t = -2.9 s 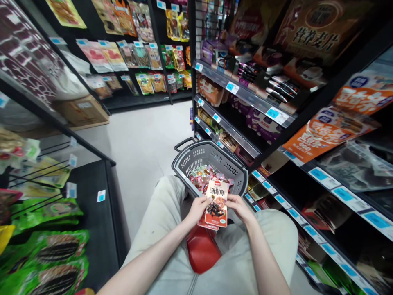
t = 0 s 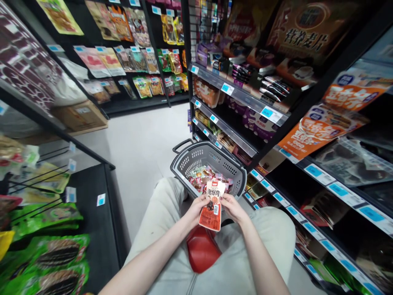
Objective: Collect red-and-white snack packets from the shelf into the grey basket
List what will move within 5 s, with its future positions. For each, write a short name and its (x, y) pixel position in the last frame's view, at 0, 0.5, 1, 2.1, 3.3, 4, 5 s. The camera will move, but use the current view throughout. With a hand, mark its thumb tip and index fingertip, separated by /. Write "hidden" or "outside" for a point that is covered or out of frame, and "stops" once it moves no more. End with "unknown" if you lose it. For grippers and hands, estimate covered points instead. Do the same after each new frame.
bunch of red-and-white snack packets: (212, 205) (211, 210) (214, 203) (217, 208) (223, 205) (225, 206) (218, 196)
right hand: (219, 200)/(215, 199) (216, 198)/(215, 202) (218, 199)/(216, 196) (225, 192)/(221, 189) (229, 191)/(227, 189) (238, 187)/(229, 185) (222, 198)/(223, 200)

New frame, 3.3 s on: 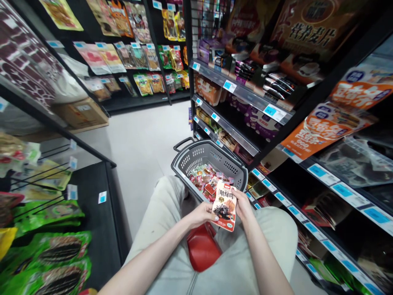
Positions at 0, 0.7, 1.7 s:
bunch of red-and-white snack packets: (225, 205) (227, 205) (219, 195)
left hand: (219, 221)/(223, 215) (218, 216)/(223, 210) (215, 205)/(213, 199)
right hand: (230, 190)/(228, 189) (239, 186)/(231, 185) (224, 197)/(224, 199)

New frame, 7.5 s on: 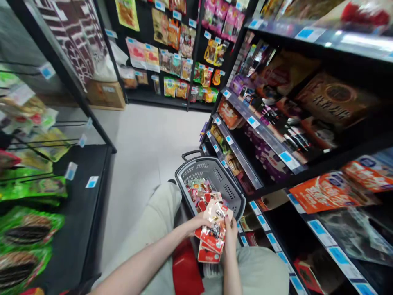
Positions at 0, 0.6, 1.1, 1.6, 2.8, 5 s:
bunch of red-and-white snack packets: (213, 229) (210, 226) (206, 226) (206, 224) (209, 236) (211, 232)
red-and-white snack packet: hidden (216, 217) (220, 220) (238, 222) (231, 221) (228, 233)
left hand: (212, 230)/(216, 218) (211, 214)/(214, 213) (211, 217)/(213, 211) (207, 213)/(214, 214) (212, 230)/(218, 224) (214, 229)/(219, 223)
right hand: (225, 219)/(225, 217) (223, 217)/(222, 219) (227, 219)/(227, 219) (244, 225)/(243, 226) (237, 225)/(235, 224) (237, 223)/(226, 221)

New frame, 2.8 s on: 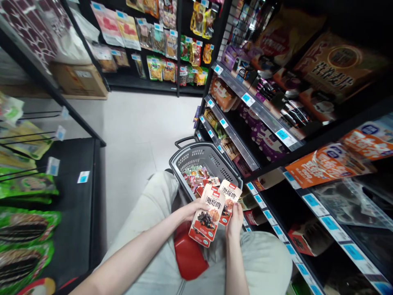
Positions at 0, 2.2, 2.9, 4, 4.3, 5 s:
bunch of red-and-white snack packets: (207, 216) (209, 212) (204, 206) (203, 212) stops
red-and-white snack packet: (228, 201) (226, 212) (230, 208) (226, 208) stops
left hand: (210, 210)/(215, 204) (211, 209)/(216, 203) (203, 199)/(210, 198) (203, 206)/(211, 201) (202, 208)/(212, 203) (203, 208)/(214, 202)
right hand: (234, 204)/(232, 203) (234, 202)/(223, 201) (234, 208)/(235, 202) (226, 206)/(230, 201) stops

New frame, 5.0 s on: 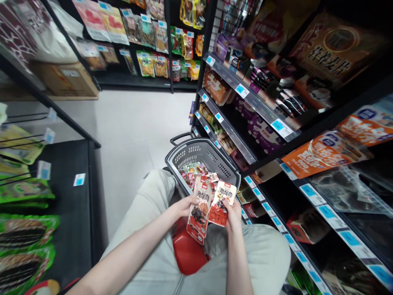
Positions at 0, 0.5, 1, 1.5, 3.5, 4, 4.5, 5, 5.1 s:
bunch of red-and-white snack packets: (200, 210) (200, 208) (200, 208) (200, 209) (199, 198) (197, 212) (200, 209) (203, 201) (203, 201)
red-and-white snack packet: (222, 203) (222, 202) (224, 201) (223, 203) (224, 195) hidden hidden hidden hidden
red-and-white snack packet: hidden hidden hidden hidden hidden (207, 203) (213, 199) (232, 207) (234, 207)
left hand: (199, 204)/(210, 198) (199, 202)/(208, 198) (199, 202)/(208, 199) (199, 203)/(208, 199) (200, 189)/(204, 188) (207, 200)/(209, 195) (204, 204)/(210, 192) (205, 197)/(208, 190) (205, 196)/(207, 190)
right hand: (224, 200)/(226, 195) (220, 203)/(225, 195) (220, 202)/(225, 198) (224, 200)/(225, 196) (228, 199)/(231, 197) (211, 202)/(214, 200) (218, 198)/(221, 198) (234, 198)/(231, 197) (243, 198)/(230, 196)

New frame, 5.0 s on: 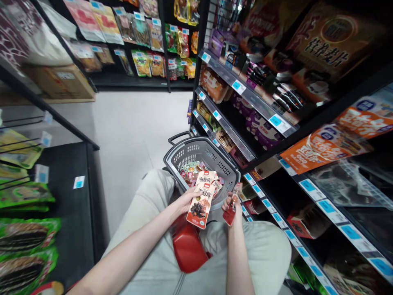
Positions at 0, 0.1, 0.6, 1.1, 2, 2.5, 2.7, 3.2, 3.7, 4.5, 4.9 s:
red-and-white snack packet: (232, 205) (233, 205) (227, 202) (218, 197) stops
left hand: (204, 195)/(207, 189) (204, 195)/(206, 188) (201, 194)/(205, 194) (206, 198)/(209, 196) stops
right hand: (233, 195)/(230, 194) (242, 196)/(229, 194) (238, 196)/(226, 190) (223, 194)/(220, 193) (219, 197)/(218, 196) stops

